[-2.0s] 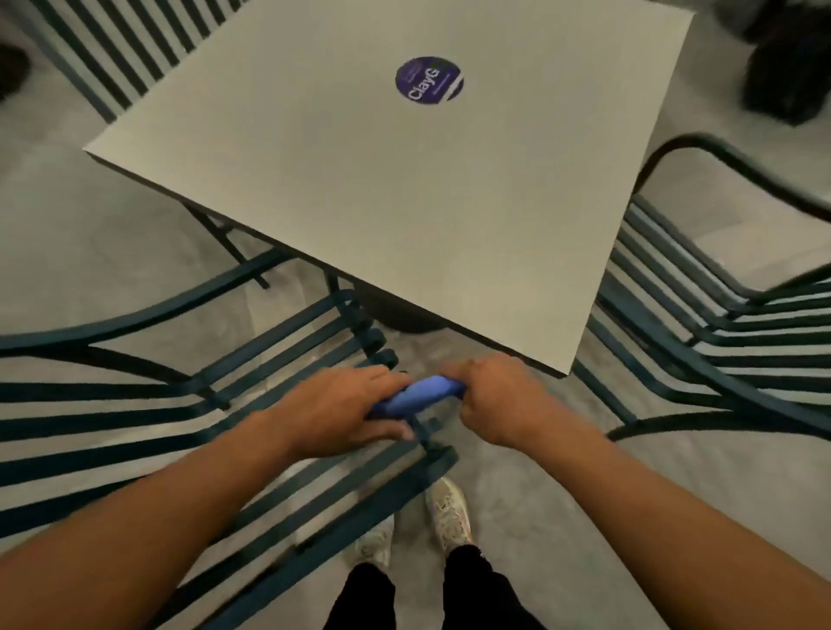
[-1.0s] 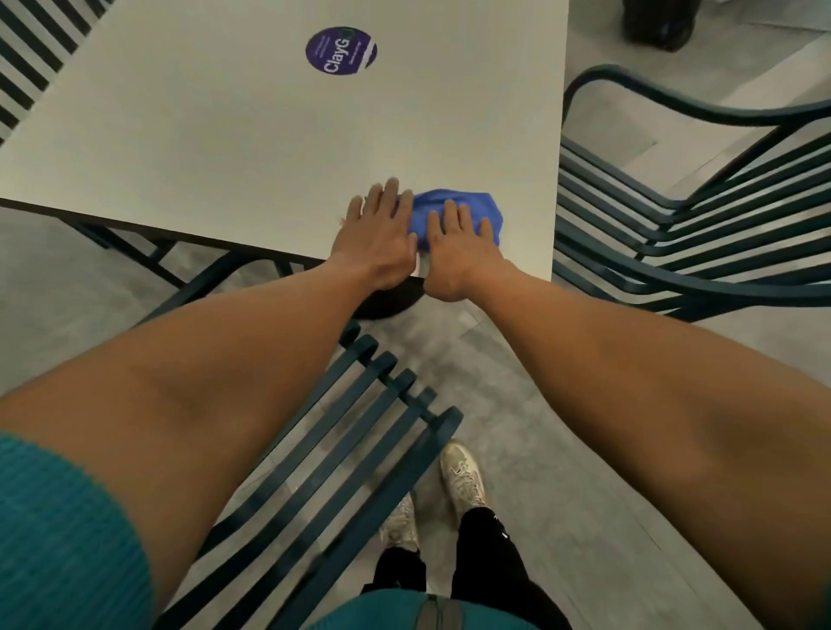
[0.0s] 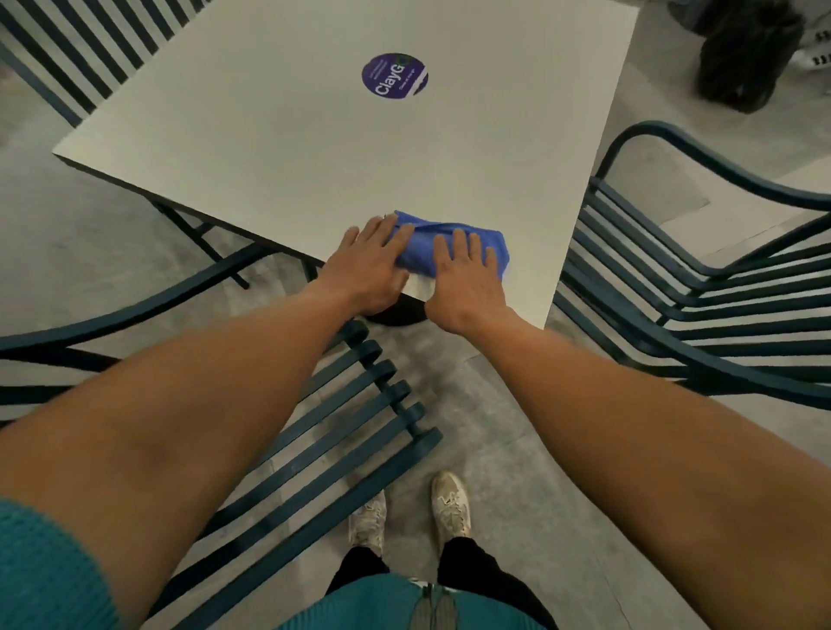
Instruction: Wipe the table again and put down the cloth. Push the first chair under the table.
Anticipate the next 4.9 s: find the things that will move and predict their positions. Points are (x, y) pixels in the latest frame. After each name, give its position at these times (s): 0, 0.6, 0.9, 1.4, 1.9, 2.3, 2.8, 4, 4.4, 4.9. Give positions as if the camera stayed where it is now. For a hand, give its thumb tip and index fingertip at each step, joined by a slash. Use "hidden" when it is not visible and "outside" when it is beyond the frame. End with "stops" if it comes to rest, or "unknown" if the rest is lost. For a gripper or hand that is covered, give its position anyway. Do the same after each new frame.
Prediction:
teal slatted armchair: (292, 448) (292, 448) (292, 448) (292, 448) (168, 446) (191, 433) (182, 432) (289, 338) (298, 330) (523, 392)
left hand: (403, 268)/(407, 220) (131, 620)/(116, 561) outside outside outside outside outside outside/(22, 412) outside/(27, 413) outside
right hand: (433, 294)/(442, 232) (133, 619)/(172, 527) outside outside outside outside outside (66, 495)/(87, 490) (66, 494)/(118, 479) outside

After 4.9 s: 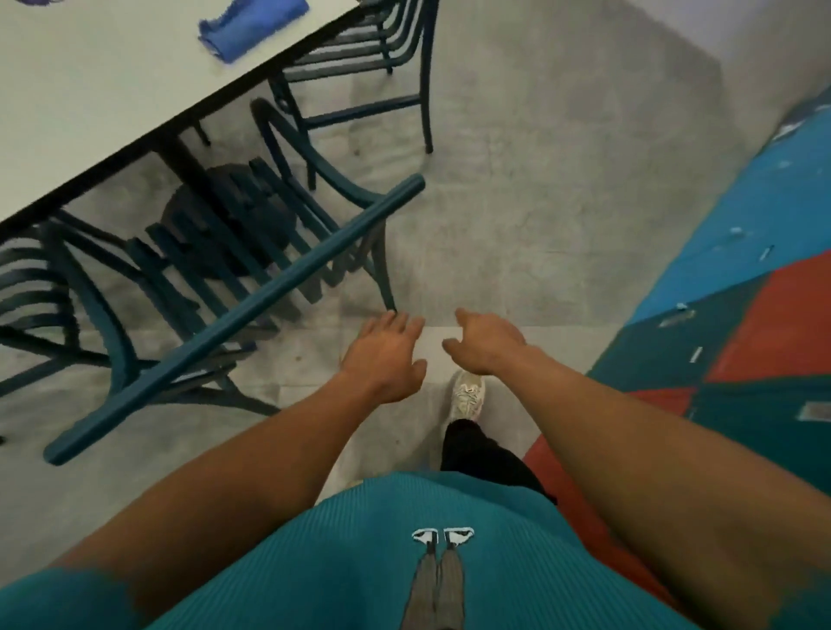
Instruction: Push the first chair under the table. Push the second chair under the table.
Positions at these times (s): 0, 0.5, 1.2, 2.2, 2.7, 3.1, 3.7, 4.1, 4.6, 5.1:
teal slatted armchair: (364, 58) (364, 58) (364, 58) (364, 58) (364, 58) (364, 58) (327, 35) (365, 55) (340, 67) (313, 77)
left hand: (426, 357)/(421, 313) (552, 220)/(531, 200) (632, 70)/(610, 63) outside outside outside outside outside outside outside
right hand: (444, 340)/(459, 315) (574, 224)/(587, 207) (653, 81)/(665, 77) outside outside outside outside outside outside outside

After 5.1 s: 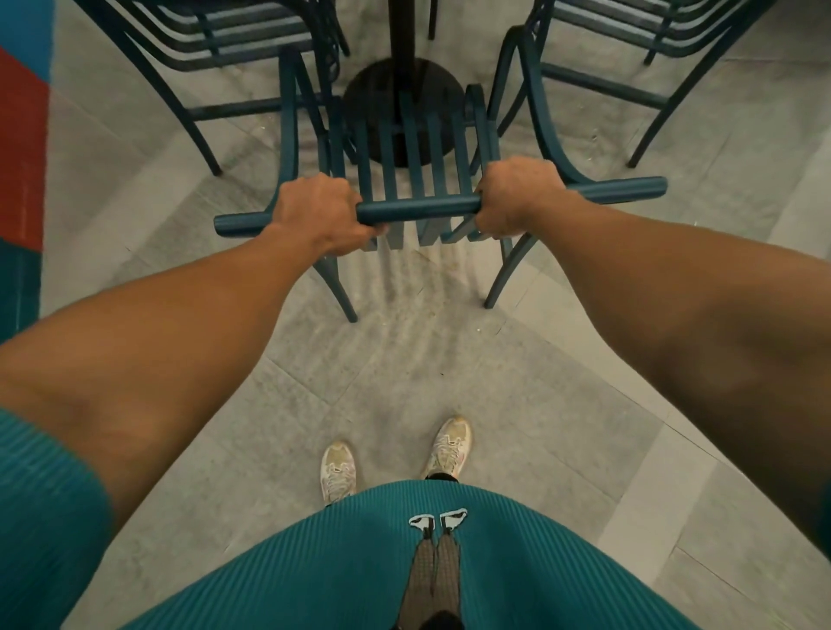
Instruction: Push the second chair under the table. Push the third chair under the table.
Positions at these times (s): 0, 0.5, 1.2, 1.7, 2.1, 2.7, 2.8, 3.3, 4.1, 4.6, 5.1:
teal slatted armchair: (415, 169) (412, 152) (410, 139) (404, 160) stops
teal slatted armchair: (643, 32) (643, 32) (643, 32) (643, 32) (643, 32) (643, 32) (643, 32) (643, 32) (643, 32) (643, 32) outside
left hand: (391, 223)/(347, 217) (391, 197)/(347, 194) (387, 183)/(348, 139) (432, 299)/(417, 256) (567, 295)/(558, 258) outside/(797, 221) outside/(809, 202) outside outside outside outside
right hand: (479, 213)/(488, 202) (474, 185)/(485, 174) (473, 167)/(484, 142) (481, 286)/(504, 242) (588, 317)/(614, 296) outside outside outside outside outside outside

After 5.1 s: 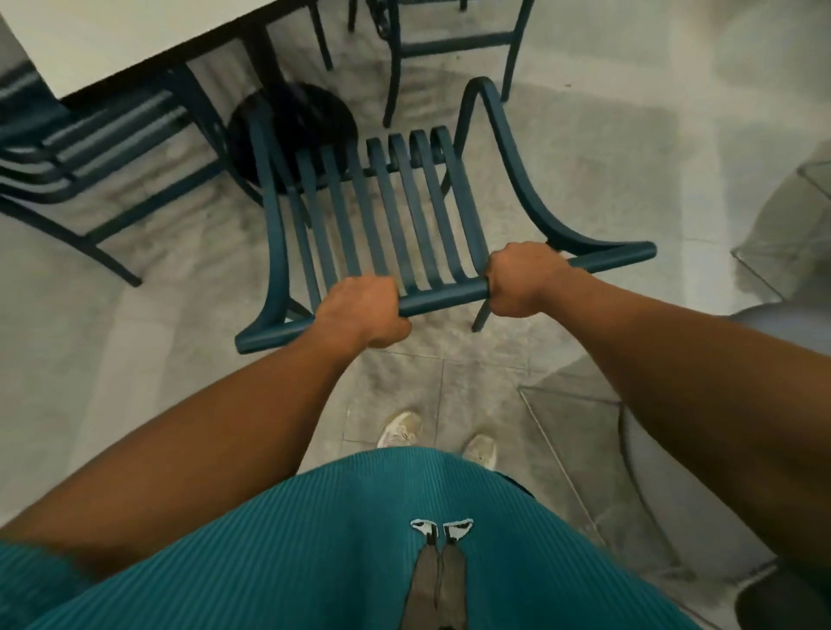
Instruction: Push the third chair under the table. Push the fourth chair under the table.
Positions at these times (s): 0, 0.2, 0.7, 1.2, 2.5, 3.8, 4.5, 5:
teal slatted armchair: (396, 227) (393, 229) (400, 266) (389, 235) (349, 154) outside stops
left hand: (403, 317)/(392, 304) (408, 318)/(395, 305) (465, 367)/(450, 345) (448, 318)/(431, 313) (387, 193)/(367, 189) (738, 72)/(702, 59) outside outside
right hand: (492, 295)/(490, 283) (501, 293)/(497, 287) (572, 303)/(555, 292) (566, 247)/(558, 240) (493, 126)/(488, 116) (757, 81)/(764, 81) outside outside

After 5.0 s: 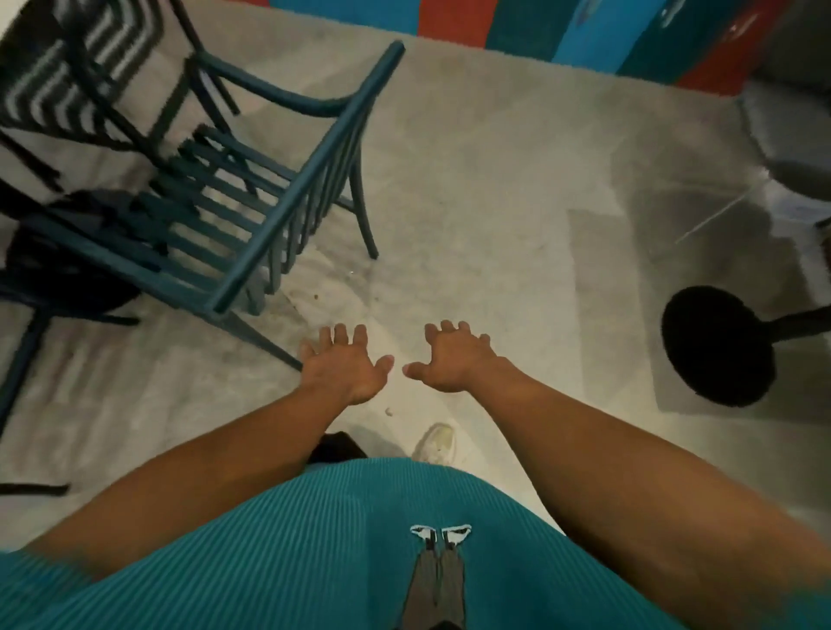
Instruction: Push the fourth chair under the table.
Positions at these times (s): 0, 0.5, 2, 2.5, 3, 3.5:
teal slatted armchair: (240, 214) (240, 214) (230, 230) (187, 226) (198, 226) (161, 218)
left hand: (389, 353)/(357, 319) (325, 195)/(236, 116) (325, 200)/(310, 225) (259, 199)/(242, 231) (268, 192)/(255, 222) (226, 187)/(205, 214)
right hand: (404, 363)/(429, 323) (339, 150)/(291, 53) (345, 107)/(340, 105) (291, 109)/(286, 106) (293, 109)/(285, 102) (254, 99)/(249, 94)

